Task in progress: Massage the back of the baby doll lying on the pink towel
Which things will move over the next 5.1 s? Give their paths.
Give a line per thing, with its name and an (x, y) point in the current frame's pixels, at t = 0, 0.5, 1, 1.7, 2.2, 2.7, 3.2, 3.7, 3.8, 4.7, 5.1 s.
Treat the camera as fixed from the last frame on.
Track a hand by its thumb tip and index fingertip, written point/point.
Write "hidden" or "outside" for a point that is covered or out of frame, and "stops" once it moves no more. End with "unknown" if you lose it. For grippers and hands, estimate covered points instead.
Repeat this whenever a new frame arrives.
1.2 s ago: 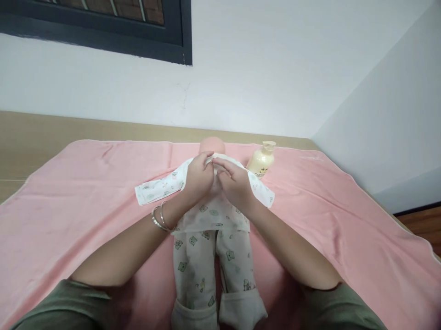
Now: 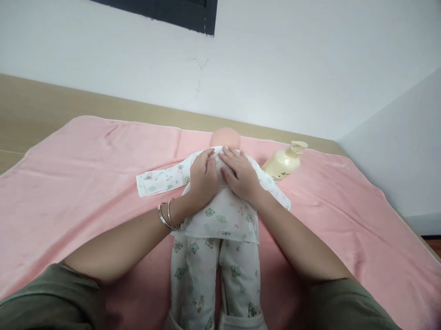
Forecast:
left hand: (210, 157)/(215, 150) (208, 162)/(214, 150) (207, 162)/(214, 151) (217, 167)/(220, 155) (215, 162)/(218, 156) (216, 158)/(214, 163) (216, 160)/(215, 165) (218, 164)/(218, 163) (217, 162)/(217, 163) (218, 164)/(221, 157) (216, 164)/(218, 156)
right hand: (223, 167)/(217, 153) (221, 171)/(216, 156) (215, 180)/(210, 161) (224, 168)/(220, 151) (224, 169)/(223, 155) (226, 170)/(228, 162) (225, 173)/(229, 164) (227, 167)/(230, 159) (223, 175)/(225, 159) (227, 165)/(230, 153) (225, 170)/(227, 157)

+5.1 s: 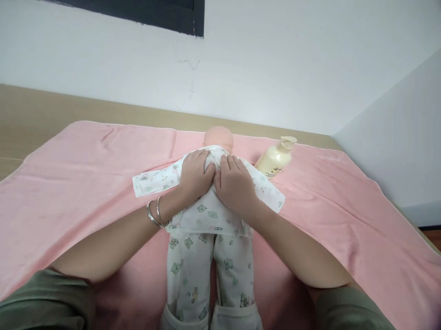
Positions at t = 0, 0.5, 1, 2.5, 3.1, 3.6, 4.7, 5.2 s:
left hand: (210, 162)/(212, 155) (208, 163)/(211, 157) (208, 162)/(210, 156) (217, 168)/(220, 164) (211, 159)/(212, 152) (216, 169)/(216, 163) (207, 162)/(212, 156) (208, 164)/(212, 154)
right hand: (218, 168)/(221, 155) (217, 172)/(219, 159) (216, 169)/(220, 155) (225, 158)/(227, 155) (221, 162)/(221, 156) (221, 163)/(225, 151) (214, 174)/(215, 157) (217, 169)/(214, 154)

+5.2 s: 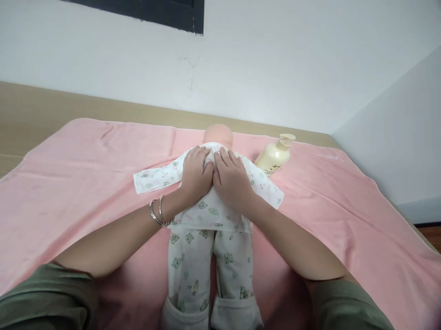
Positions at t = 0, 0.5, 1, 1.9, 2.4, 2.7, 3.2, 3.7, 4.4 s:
left hand: (208, 161)/(212, 152) (203, 155)/(207, 148) (208, 160)/(211, 152) (213, 133)/(218, 130) unknown
right hand: (217, 166)/(215, 152) (219, 163)/(215, 145) (216, 167)/(212, 150) (212, 177)/(208, 160) (268, 128)/(273, 118) (270, 127)/(266, 136) (267, 132)/(267, 131) (265, 143)/(260, 131) unknown

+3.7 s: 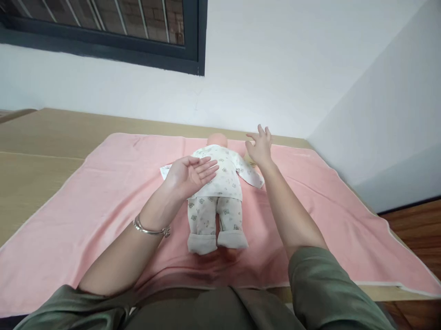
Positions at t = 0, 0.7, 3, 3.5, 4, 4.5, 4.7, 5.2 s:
left hand: (203, 162)/(210, 157) (222, 258)/(257, 276) (197, 139)/(218, 136) (195, 137)/(208, 136) (207, 144)/(221, 141) (210, 154)/(213, 149) stops
right hand: (247, 142)/(244, 136) (220, 329)/(220, 292) (184, 218)/(189, 170) (209, 189)/(197, 178) (214, 190)/(209, 169) (218, 161)/(214, 154) (223, 158)/(227, 151) (219, 159)/(227, 150)

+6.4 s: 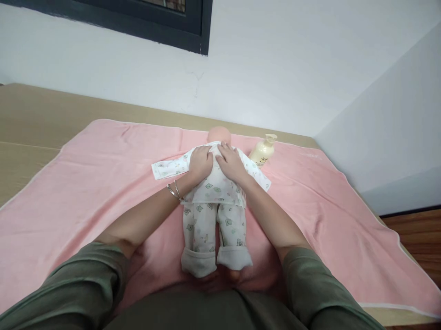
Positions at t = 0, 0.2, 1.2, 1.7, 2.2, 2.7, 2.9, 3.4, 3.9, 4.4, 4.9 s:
left hand: (210, 152)/(214, 148) (210, 152)/(213, 147) (209, 148)/(213, 147) (210, 149)/(211, 144) (213, 149)/(213, 151) (215, 156)/(214, 155) (215, 153)/(210, 155) (214, 152)/(210, 155) (215, 164)/(216, 164) (213, 160)/(213, 161) (211, 157)/(210, 161)
right hand: (217, 154)/(217, 145) (218, 158)/(227, 148) (223, 151)/(224, 144) (219, 157)/(217, 147) (219, 153)/(222, 158) (221, 160)/(223, 155) (220, 157)/(223, 159) (218, 158)/(219, 150) (224, 155)/(224, 157) (222, 154)/(222, 158) (220, 161)/(216, 161)

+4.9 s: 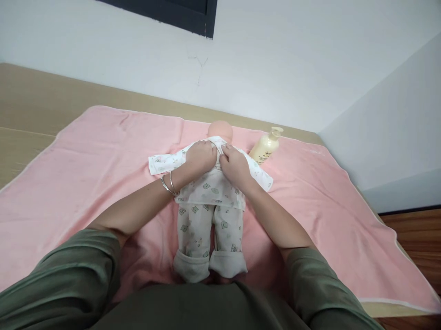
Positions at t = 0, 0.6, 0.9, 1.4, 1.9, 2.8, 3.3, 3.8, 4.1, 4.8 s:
right hand: (222, 154)/(217, 154) (220, 153)/(222, 155) (223, 148)/(224, 152) (224, 147)/(225, 150) (220, 154)/(221, 152) (223, 147)/(226, 143) (223, 148)/(222, 148) (220, 151)/(220, 149) (223, 145)/(224, 146) (224, 145)/(225, 147)

